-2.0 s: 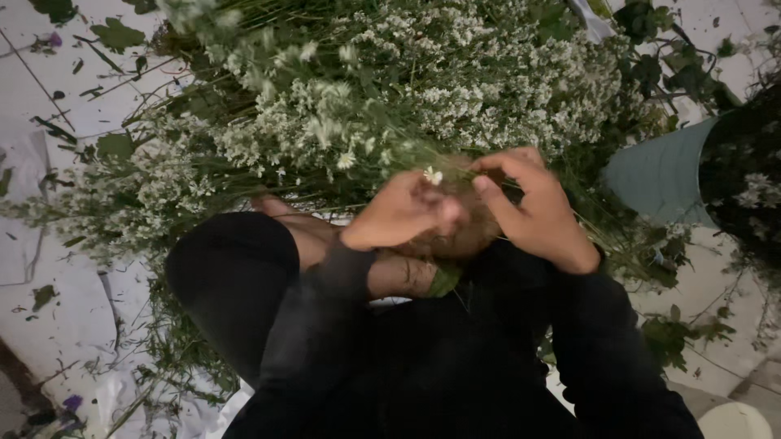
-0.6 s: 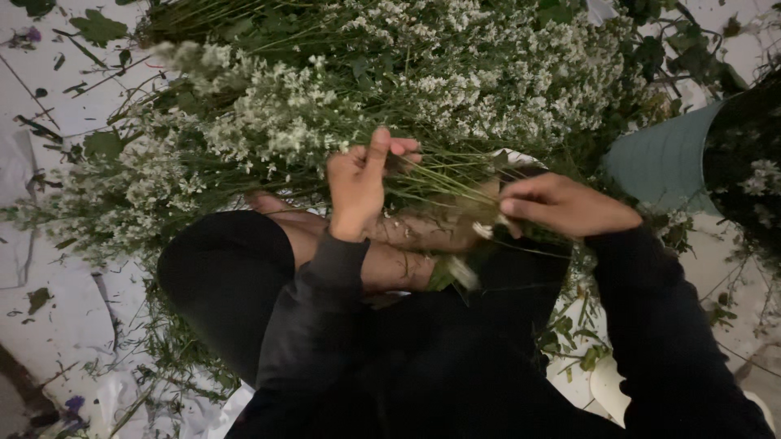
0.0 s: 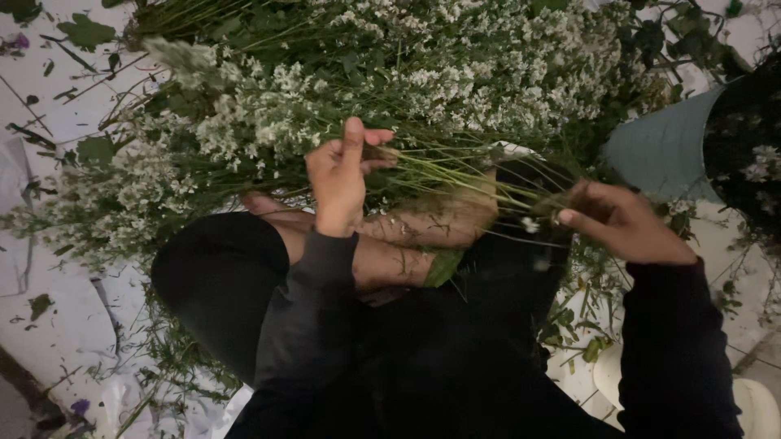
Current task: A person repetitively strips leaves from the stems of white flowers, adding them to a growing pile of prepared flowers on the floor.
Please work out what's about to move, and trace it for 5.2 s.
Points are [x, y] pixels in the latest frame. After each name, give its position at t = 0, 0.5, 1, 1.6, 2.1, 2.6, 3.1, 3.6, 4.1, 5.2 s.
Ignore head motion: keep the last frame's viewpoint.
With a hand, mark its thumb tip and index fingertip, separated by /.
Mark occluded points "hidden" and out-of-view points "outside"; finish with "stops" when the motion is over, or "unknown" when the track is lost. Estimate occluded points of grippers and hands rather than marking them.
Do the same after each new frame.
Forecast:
large bunch of white flowers: [351, 141] [352, 142] [353, 142] [350, 156] [389, 141] [362, 136] [363, 134] [375, 128] [381, 121] [386, 124]
left hand: [360, 133]/[384, 150] [358, 134]/[377, 146] [345, 123]/[383, 138] [311, 134]/[334, 175] [454, 236]/[464, 168] [382, 153]/[404, 169] [376, 151]/[402, 150] [385, 123]/[401, 122] [384, 106]/[398, 115] [390, 117]/[399, 121]
right hand: [565, 224]/[561, 231] [622, 199]/[628, 209] [703, 280]/[695, 271] [418, 220]/[417, 211] [494, 192]/[486, 209] [413, 177]/[415, 199] [528, 204]/[523, 204] [678, 219]/[675, 215] [529, 224]/[517, 207] unknown

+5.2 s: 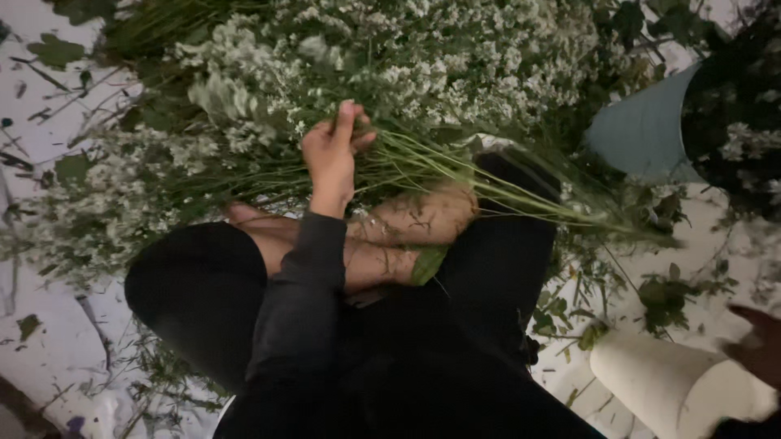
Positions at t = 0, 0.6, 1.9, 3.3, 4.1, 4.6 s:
large bunch of white flowers: [351, 126] [357, 123] [354, 137] [315, 144] [330, 134] [351, 132]
left hand: [353, 118]/[366, 121] [176, 141]/[170, 134] [397, 161]/[368, 185] [305, 136]/[334, 165] [329, 122]/[354, 140] [337, 148]/[341, 114]

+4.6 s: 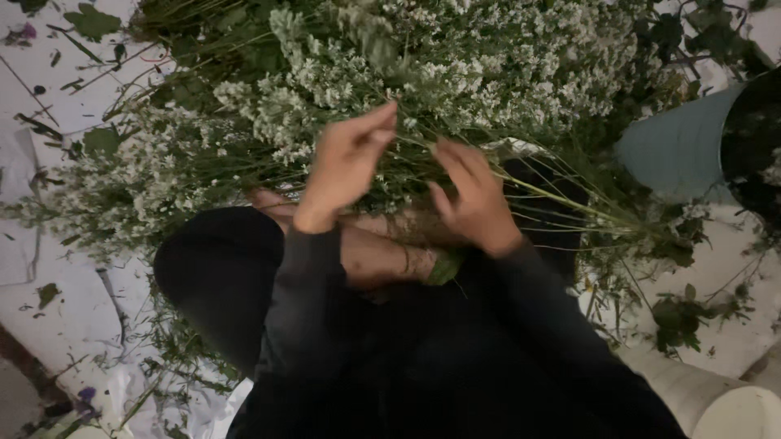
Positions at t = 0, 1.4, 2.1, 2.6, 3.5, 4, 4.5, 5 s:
large bunch of white flowers: [397, 128] [361, 126] [363, 130] [361, 139] stops
left hand: [381, 143]/[388, 109] [342, 123]/[370, 150] [338, 130]/[367, 145] [339, 128]/[356, 143] [377, 141]/[375, 158] [370, 131]/[368, 152] stops
right hand: [439, 183]/[436, 156] [423, 171]/[417, 168] [499, 144]/[493, 150] [433, 180]/[412, 178] [394, 141]/[381, 145] [440, 190]/[448, 192] [482, 158]/[479, 167] [454, 184]/[434, 180]

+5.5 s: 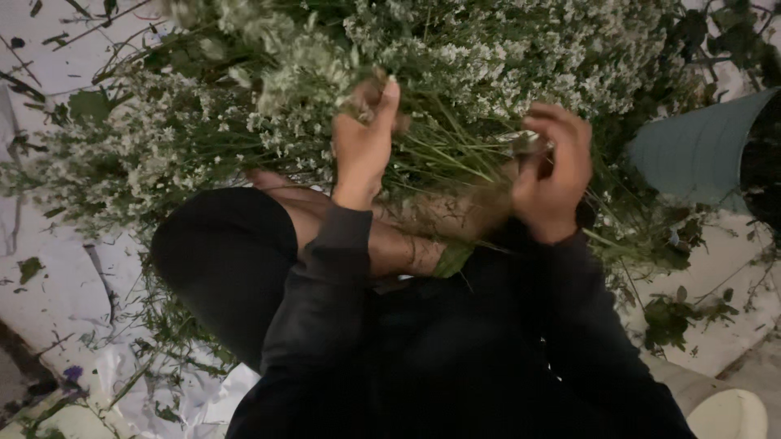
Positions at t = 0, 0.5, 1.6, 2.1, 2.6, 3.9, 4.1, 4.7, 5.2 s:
large bunch of white flowers: [376, 110] [379, 118] [379, 108] [383, 110] [389, 112] [400, 120] [395, 118] [417, 121] [445, 145]
left hand: [395, 98]/[383, 107] [386, 159]/[395, 181] [358, 100]/[388, 140] [360, 100]/[388, 136] [383, 104]/[407, 113] [406, 151]/[412, 137] [395, 134]/[406, 135] [392, 128]/[398, 108] [233, 130]/[245, 106]
right hand: [530, 151]/[515, 144] [441, 169]/[442, 168] [453, 178]/[450, 182] [526, 166]/[530, 162] [474, 247]/[450, 236] [427, 158]/[409, 164] [420, 147]/[406, 167] [543, 324]/[585, 202] [630, 290]/[625, 277]

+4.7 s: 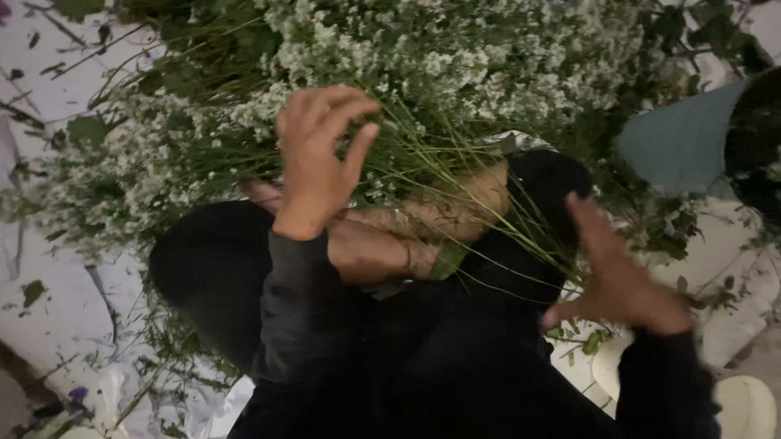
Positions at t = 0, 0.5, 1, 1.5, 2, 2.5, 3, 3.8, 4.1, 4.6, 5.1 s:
large bunch of white flowers: [397, 128] [420, 147] [273, 114] [187, 155] [199, 157] [245, 159] stops
single white flower stem: hidden hidden hidden hidden hidden outside [189, 68] [315, 126] [238, 68] [280, 125] hidden
left hand: [373, 135]/[378, 117] [216, 146]/[228, 123] [162, 208]/[196, 132] [31, 200]/[44, 162] outside [379, 232]/[385, 235] [169, 37]/[171, 100] [400, 129]/[366, 124] [194, 64]/[203, 43] [141, 147]/[126, 112] [196, 46]/outside
right hand: [538, 319]/[570, 197] [619, 280]/[614, 267] [554, 232]/[544, 207] [448, 181]/[441, 161] [463, 154]/[453, 140] [455, 157]/[444, 133] [458, 134]/[449, 110] [431, 152]/[437, 152] [476, 130]/[470, 111] [493, 127]/[481, 121] [456, 155]/[455, 142]

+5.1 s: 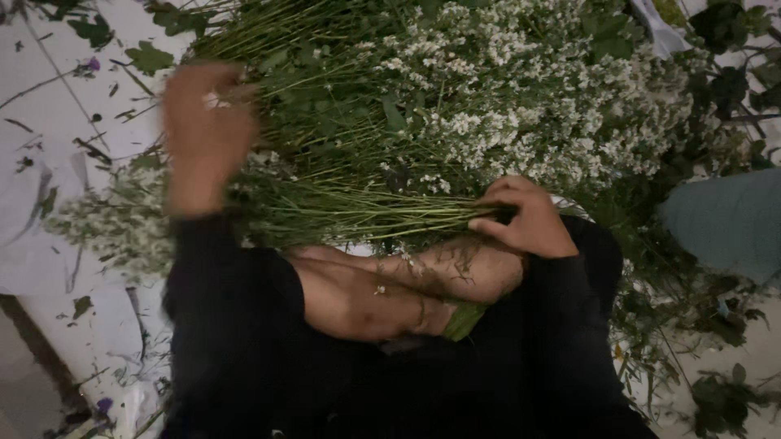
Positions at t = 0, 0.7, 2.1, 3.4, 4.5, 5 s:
small bunch of white flowers: hidden [162, 17] [371, 231] [365, 244] [315, 243] [269, 224]
left hand: [239, 124]/[239, 86] outside [376, 214]/[407, 245] [350, 210]/[370, 251] [289, 208]/[320, 247] [230, 196]/[264, 232]
right hand: [476, 227]/[477, 213] [517, 189]/[513, 179] [466, 322]/[449, 309] [446, 331]/[453, 337] [450, 338]/[439, 368] [508, 351]/[492, 367]

